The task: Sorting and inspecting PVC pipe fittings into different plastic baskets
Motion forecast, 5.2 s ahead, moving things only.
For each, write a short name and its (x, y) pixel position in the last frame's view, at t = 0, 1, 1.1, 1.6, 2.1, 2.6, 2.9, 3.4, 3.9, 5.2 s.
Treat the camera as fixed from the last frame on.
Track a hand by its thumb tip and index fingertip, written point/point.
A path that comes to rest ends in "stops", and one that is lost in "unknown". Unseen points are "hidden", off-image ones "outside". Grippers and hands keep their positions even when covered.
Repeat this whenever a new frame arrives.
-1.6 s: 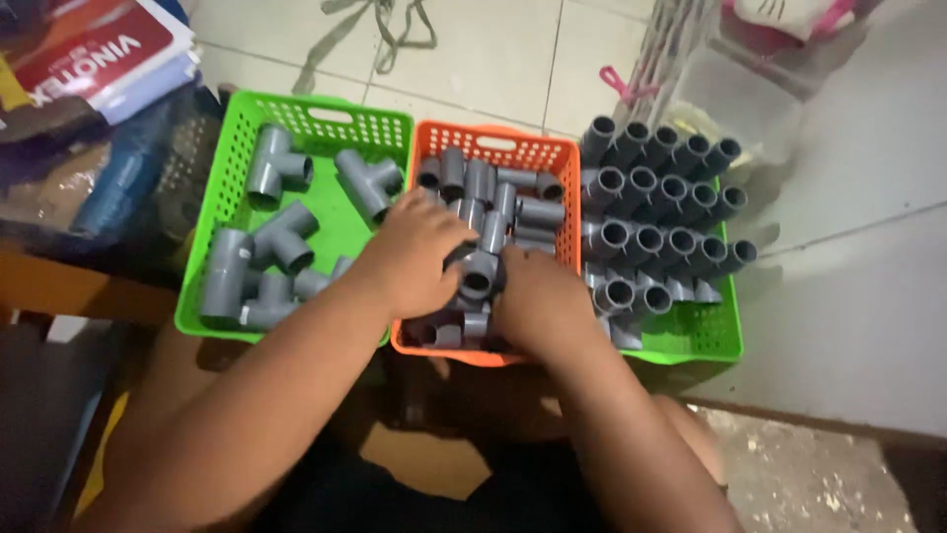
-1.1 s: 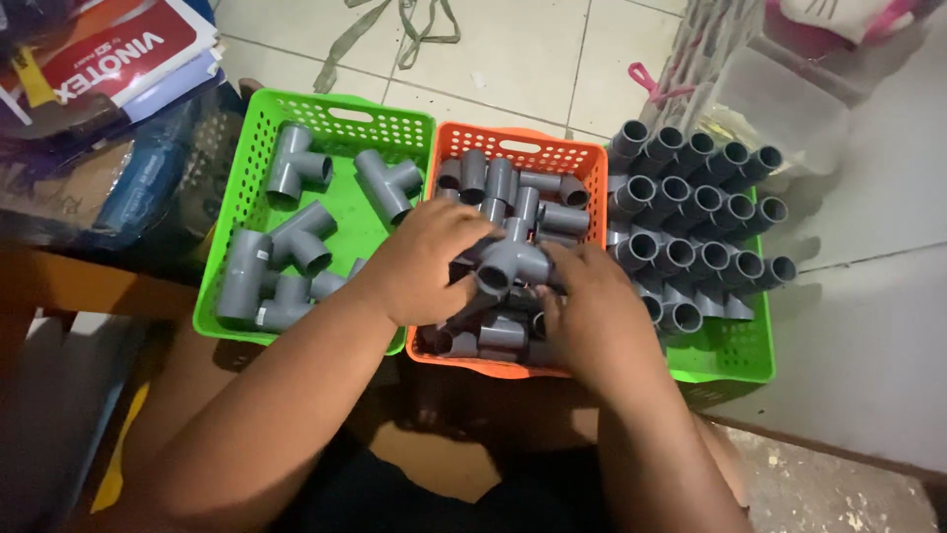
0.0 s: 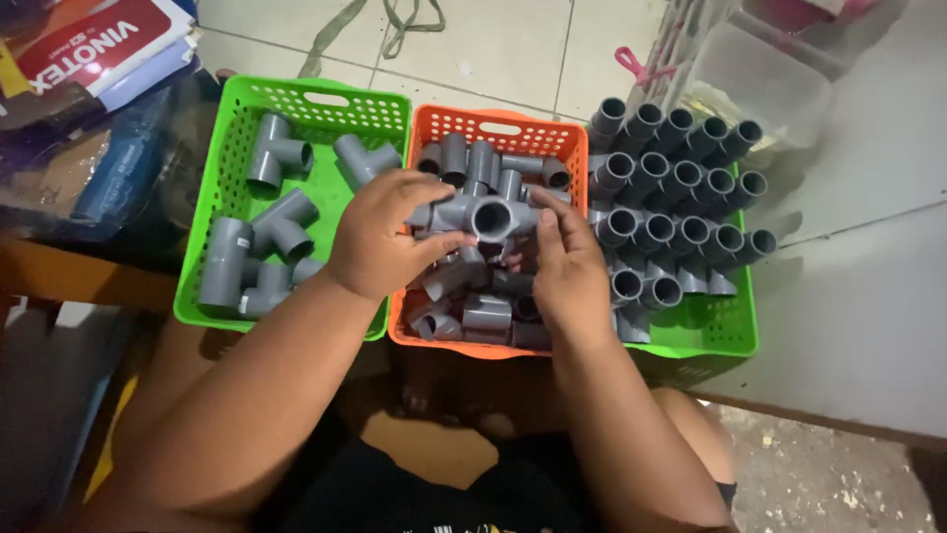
gray PVC tee fitting: (485, 218) (476, 210) (473, 211) (471, 207) (474, 214) (474, 217) (468, 210) (467, 208) (469, 213) (477, 206)
short gray PVC pipe piece: (419, 216) (413, 206) (410, 207) (407, 203) (408, 207) (407, 209) (403, 204) (402, 205) (403, 205) (415, 205)
left hand: (471, 235)/(452, 189) (453, 208)/(428, 187) (451, 205)/(429, 184) (449, 201)/(426, 184) (450, 204)/(429, 186) (446, 200)/(430, 190) (442, 195)/(428, 185) (445, 194)/(427, 182) (444, 197)/(430, 187) (453, 206)/(436, 184)
right hand: (554, 215)/(537, 192) (529, 239)/(532, 214) (528, 239)/(530, 217) (535, 232)/(540, 196) (535, 228)/(534, 207) (541, 222)/(526, 217) (515, 242)/(529, 216) (530, 234)/(534, 201) (537, 221)/(525, 210) (538, 226)/(539, 197)

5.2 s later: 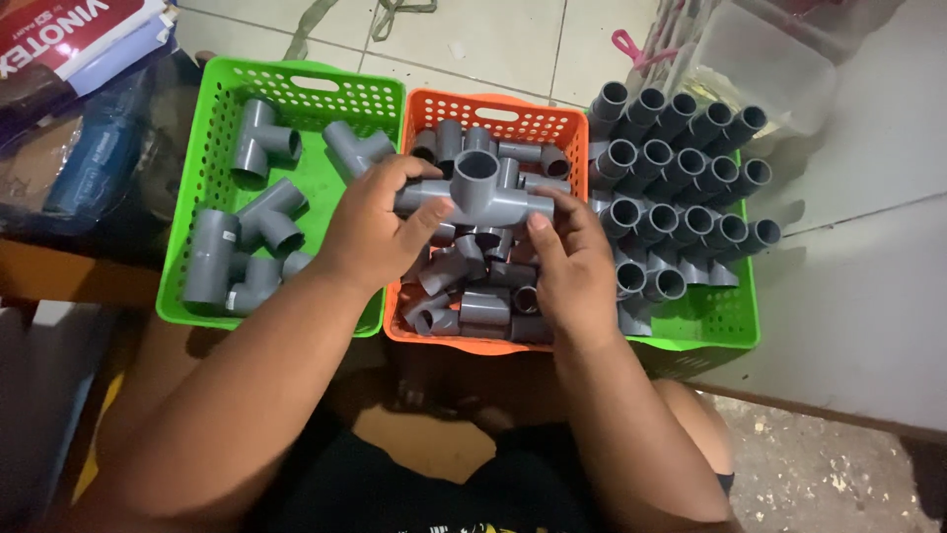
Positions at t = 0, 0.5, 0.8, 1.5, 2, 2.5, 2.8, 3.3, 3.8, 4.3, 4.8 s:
gray PVC tee fitting: (475, 197) (473, 204) (470, 208) (464, 214) (461, 220) (463, 214) (469, 222) (465, 229) (454, 236) (450, 233) (456, 245)
short gray PVC pipe piece: (539, 209) (539, 205) (534, 205) (530, 222) (524, 230) (531, 216) (533, 230) (531, 237) (521, 235) (516, 238) (517, 257)
short gray PVC pipe piece: (410, 197) (412, 216) (409, 222) (397, 219) (393, 225) (391, 229) (401, 228) (395, 236) (378, 232) (378, 227) (387, 236)
left hand: (450, 198)/(432, 175) (460, 230)/(432, 198) (458, 233)/(429, 196) (443, 232)/(411, 199) (436, 233)/(410, 202) (437, 237)/(399, 196) (439, 246)/(412, 204) (431, 239)/(405, 210) (405, 217)/(387, 218) (406, 211)/(385, 212) (413, 221)/(406, 217)
right hand: (539, 218)/(539, 187) (545, 210)/(546, 181) (538, 211)/(538, 178) (538, 235)/(531, 195) (540, 228)/(525, 206) (532, 239)/(546, 201) (546, 226)/(538, 228) (554, 233)/(538, 244) (519, 242)/(518, 252) (517, 244)/(513, 215) (526, 231)/(504, 231)

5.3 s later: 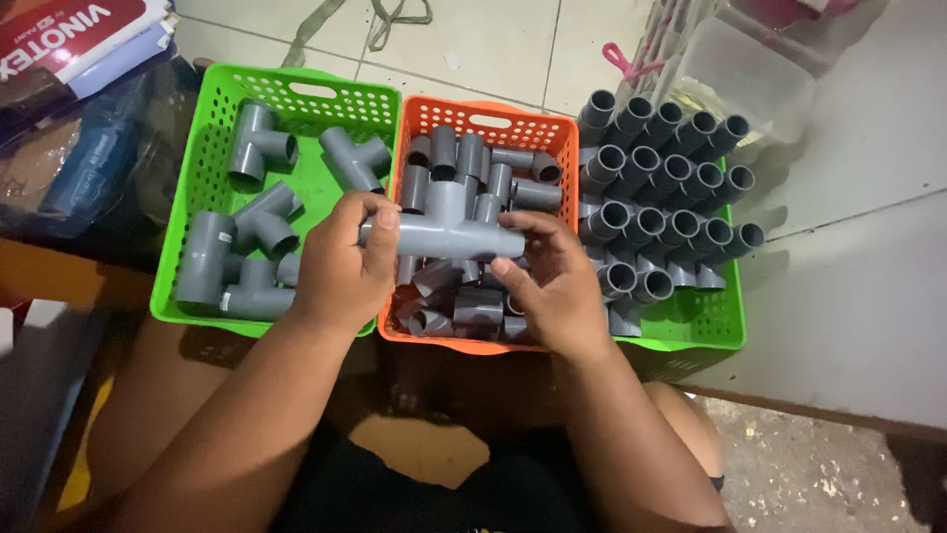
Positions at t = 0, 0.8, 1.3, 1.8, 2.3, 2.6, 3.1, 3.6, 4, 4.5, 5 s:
short gray PVC pipe piece: (373, 231) (392, 233) (388, 238) (381, 237) (386, 240) (383, 232) (387, 235) (386, 235) (379, 231) (387, 236) (380, 228)
left hand: (384, 210)/(390, 211) (440, 248)/(407, 212) (434, 250)/(399, 215) (428, 245)/(399, 212) (434, 254)/(405, 213) (429, 240)/(401, 206) (428, 240)/(401, 209) (427, 234)/(401, 208) (415, 223)/(389, 204) (420, 232)/(394, 211) (400, 221)/(396, 213)
right hand: (495, 265)/(510, 222) (498, 261)/(512, 227) (524, 237)/(509, 216) (533, 237)/(521, 213) (530, 235)/(510, 219) (517, 253)/(523, 217) (528, 234)/(519, 206) (524, 235)/(517, 209) (513, 252)/(518, 223) (518, 234)/(499, 231) (505, 259)/(510, 231)

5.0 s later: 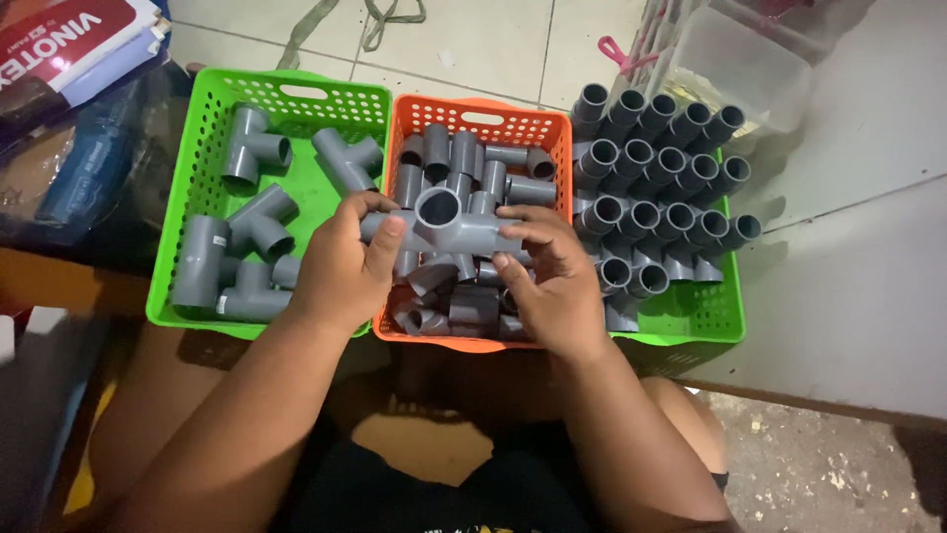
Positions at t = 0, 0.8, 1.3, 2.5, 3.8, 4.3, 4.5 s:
gray PVC tee fitting: (441, 228) (466, 225) (448, 239) (456, 258) (444, 245) (441, 246) (441, 254)
short gray PVC pipe piece: (509, 238) (529, 243) (514, 251) (522, 260) (514, 242) (510, 246) (509, 250)
short gray PVC pipe piece: (373, 227) (397, 220) (379, 233) (384, 252) (368, 240) stops
left hand: (393, 220)/(389, 212) (423, 245)/(403, 184) (393, 225)/(405, 211) (428, 267)/(389, 230) (403, 249)/(374, 227) (398, 246)/(376, 220) (404, 243)/(381, 217)
right hand: (498, 255)/(502, 227) (514, 238)/(510, 222) (506, 265)/(499, 223) (528, 261)/(508, 222) (512, 261)/(527, 226) (503, 269)/(520, 223) (509, 261)/(522, 220)

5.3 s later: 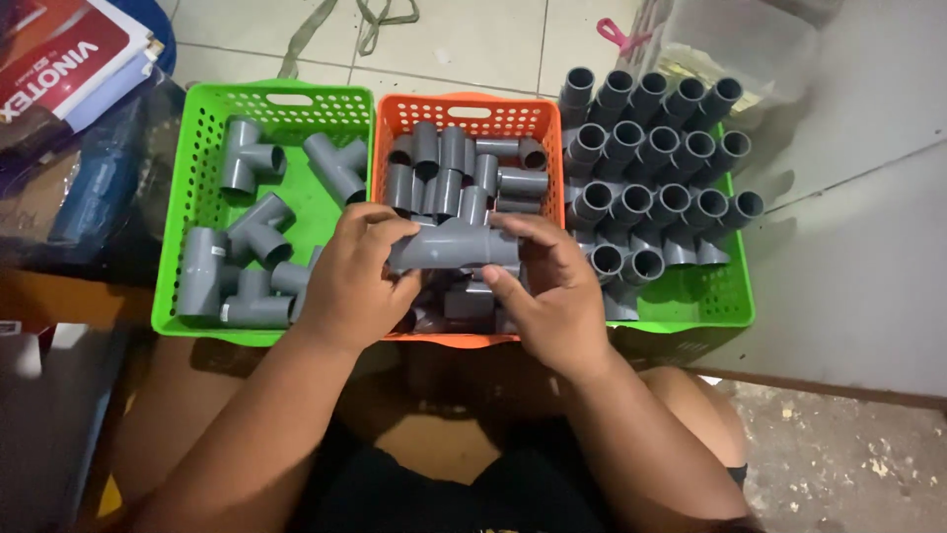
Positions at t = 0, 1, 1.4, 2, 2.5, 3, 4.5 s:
gray PVC tee fitting: (447, 247) (440, 255) (440, 258) (440, 256) (443, 261) (445, 255) (441, 268)
short gray PVC pipe piece: (503, 249) (509, 275) (503, 272) (494, 262) (496, 267) (502, 253) (498, 272)
right hand: (484, 271)/(508, 223) (482, 287)/(497, 241) (483, 288)/(481, 237) (492, 282)/(501, 212) (514, 259)/(494, 227) (498, 273)/(504, 212) (497, 278)/(505, 214)

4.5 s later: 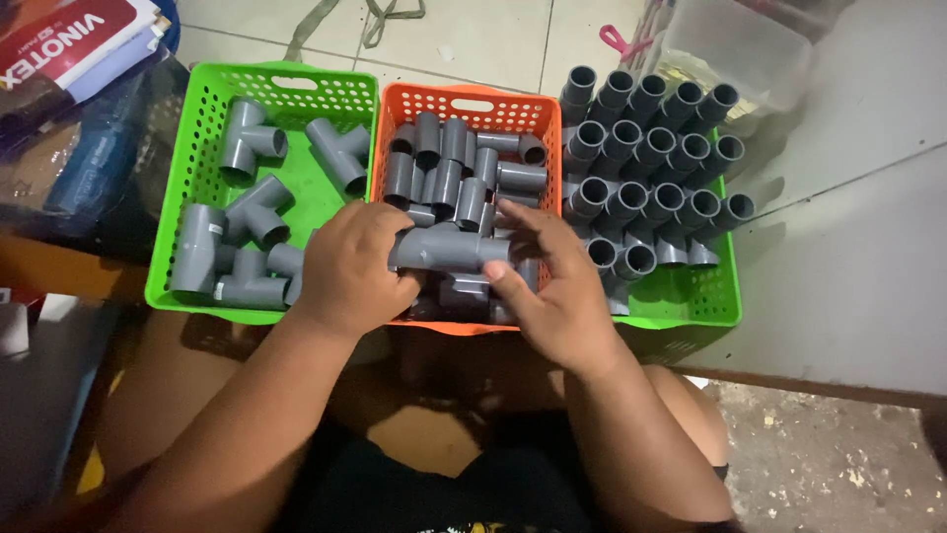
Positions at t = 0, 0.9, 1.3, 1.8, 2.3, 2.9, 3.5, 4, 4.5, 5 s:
gray PVC tee fitting: (438, 250) (439, 248) (436, 273) (441, 237) (455, 229) (479, 218) (450, 241) (437, 236) (431, 238) (431, 241)
short gray PVC pipe piece: (494, 255) (494, 251) (490, 285) (500, 270) (510, 264) (531, 254) (507, 261) (496, 232) (490, 227) (486, 233)
short gray PVC pipe piece: hidden hidden hidden (380, 206) (396, 196) (424, 184) (396, 224) (377, 231) (372, 237) (370, 239)
left hand: (412, 251)/(409, 223) (408, 265)/(407, 221) (413, 279)/(417, 239) (95, 289)/(72, 290) (103, 343)/(157, 367) (124, 342)/(135, 356) (387, 287)/(353, 207) (417, 247)/(401, 196) (408, 252)/(388, 211) (409, 251)/(386, 210)
right hand: (493, 260)/(503, 199) (684, 451)/(662, 436) (443, 314)/(462, 234) (446, 270)/(457, 223) (457, 261)/(467, 217) (479, 250)/(489, 209) (463, 272)/(479, 229) (513, 218)/(486, 208) (507, 218)/(488, 195) (501, 223)/(486, 205)

